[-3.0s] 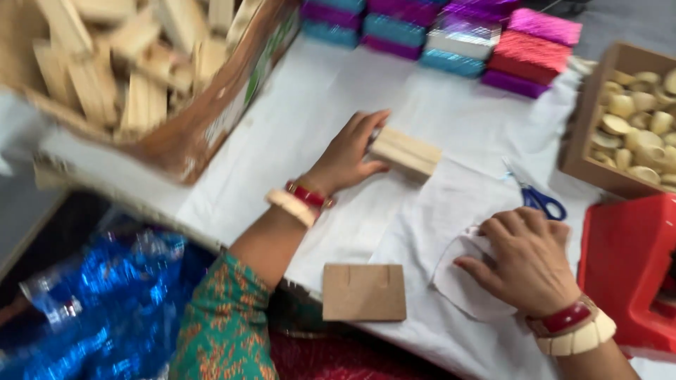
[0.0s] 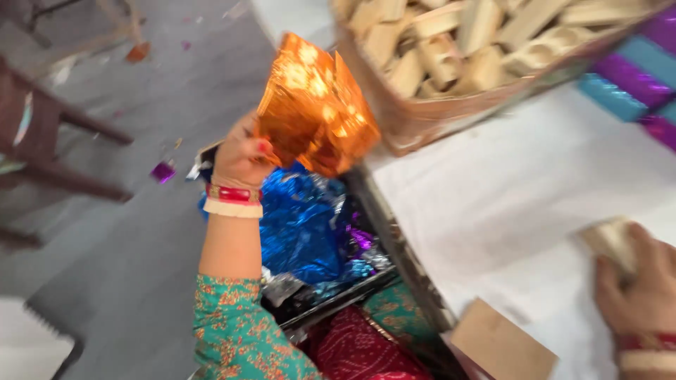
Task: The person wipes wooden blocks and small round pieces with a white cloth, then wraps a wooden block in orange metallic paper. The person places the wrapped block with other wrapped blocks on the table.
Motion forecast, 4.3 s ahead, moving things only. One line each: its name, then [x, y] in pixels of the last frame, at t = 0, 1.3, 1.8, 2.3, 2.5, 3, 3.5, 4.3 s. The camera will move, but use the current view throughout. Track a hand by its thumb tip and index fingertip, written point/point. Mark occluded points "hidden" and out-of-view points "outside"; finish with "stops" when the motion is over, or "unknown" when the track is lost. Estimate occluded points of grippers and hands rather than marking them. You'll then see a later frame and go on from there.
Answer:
wooden block: [610, 243] [658, 276] stops
orange metallic wrapping paper: [315, 108] outside [657, 296] [654, 250] [617, 229] [519, 241] [524, 249] [544, 260]
left hand: [267, 146]/[288, 106] [624, 215]/[610, 197] [636, 251]/[667, 251] [615, 196]/[636, 189] [584, 161]/[592, 165] [538, 158]/[541, 166] [592, 193]/[588, 188] [607, 219]/[611, 223]
right hand: [605, 262]/[635, 236] outside outside outside outside [548, 330]/[545, 325] [538, 299]/[537, 266] [585, 285]/[605, 246]

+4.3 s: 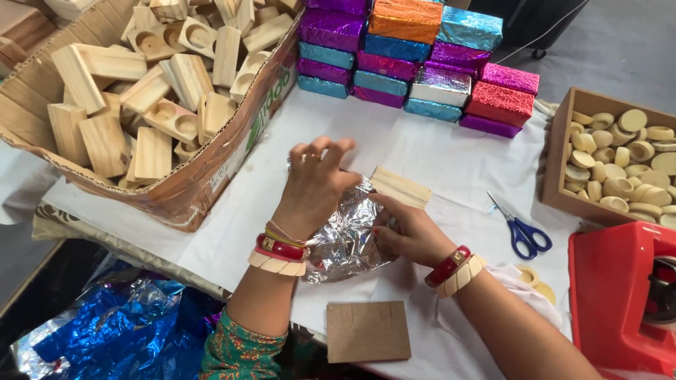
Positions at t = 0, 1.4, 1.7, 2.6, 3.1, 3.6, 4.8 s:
wooden block: [401, 189] [379, 183] [362, 188] [353, 224] [357, 209] [357, 205] hidden
orange metallic wrapping paper: [343, 234] [338, 213] [336, 213] [342, 229] [352, 241] [353, 223] [363, 219]
left hand: [350, 182]/[353, 183] [382, 238]/[361, 146] [366, 210]/[367, 154] [340, 165]/[333, 164] [355, 182]/[346, 176] [345, 203]/[344, 197] [332, 227]/[339, 221]
right hand: [378, 230]/[370, 194] [392, 215]/[391, 175] [375, 219]/[366, 188] [373, 244]/[357, 201] [370, 228]/[373, 188] [379, 217]/[391, 182] [388, 227]/[380, 226]

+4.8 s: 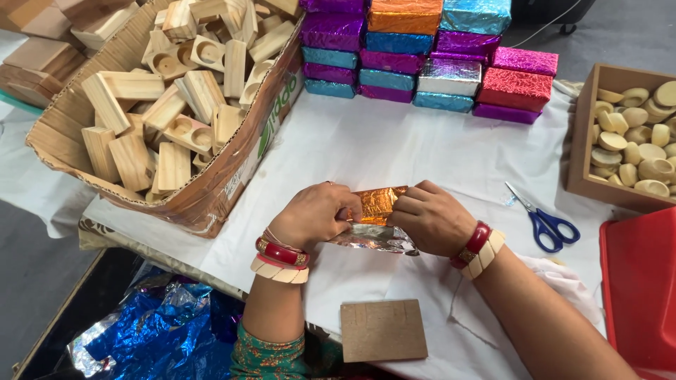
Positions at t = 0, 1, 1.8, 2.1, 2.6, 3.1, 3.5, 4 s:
left hand: [345, 226]/[352, 220] [351, 225]/[358, 183] [362, 216]/[358, 192] [353, 213]/[359, 193] [365, 221]/[355, 201] [351, 202]/[347, 196] [353, 202]/[347, 191] [352, 197]/[352, 185]
right hand: [401, 224]/[393, 223] [401, 232]/[393, 224] [385, 211]/[384, 205] [382, 202]/[381, 193] [389, 202]/[388, 197] [392, 197]/[394, 193] [414, 184]/[415, 186] [396, 201]/[405, 174]

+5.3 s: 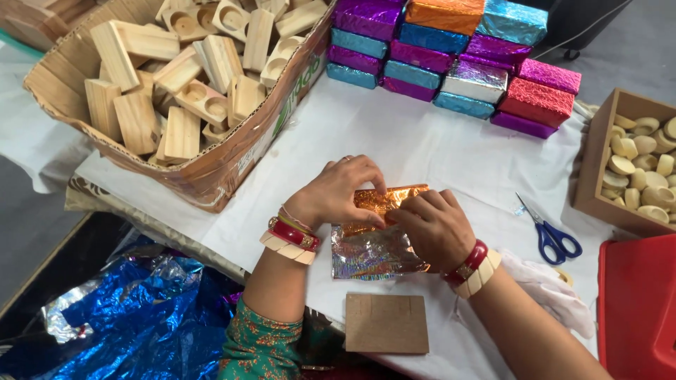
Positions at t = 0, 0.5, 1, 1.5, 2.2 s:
orange metallic wrapping paper: [378, 227] [376, 226] [378, 222] [387, 221] [392, 218]
left hand: [381, 227]/[379, 193] [375, 225]/[383, 190] [372, 220]/[386, 185] [371, 218]/[388, 185] [377, 212]/[389, 177]
right hand: [404, 222]/[392, 213] [404, 232]/[393, 227] [403, 249]/[393, 232] [417, 236]/[417, 227] [412, 250]/[404, 234]

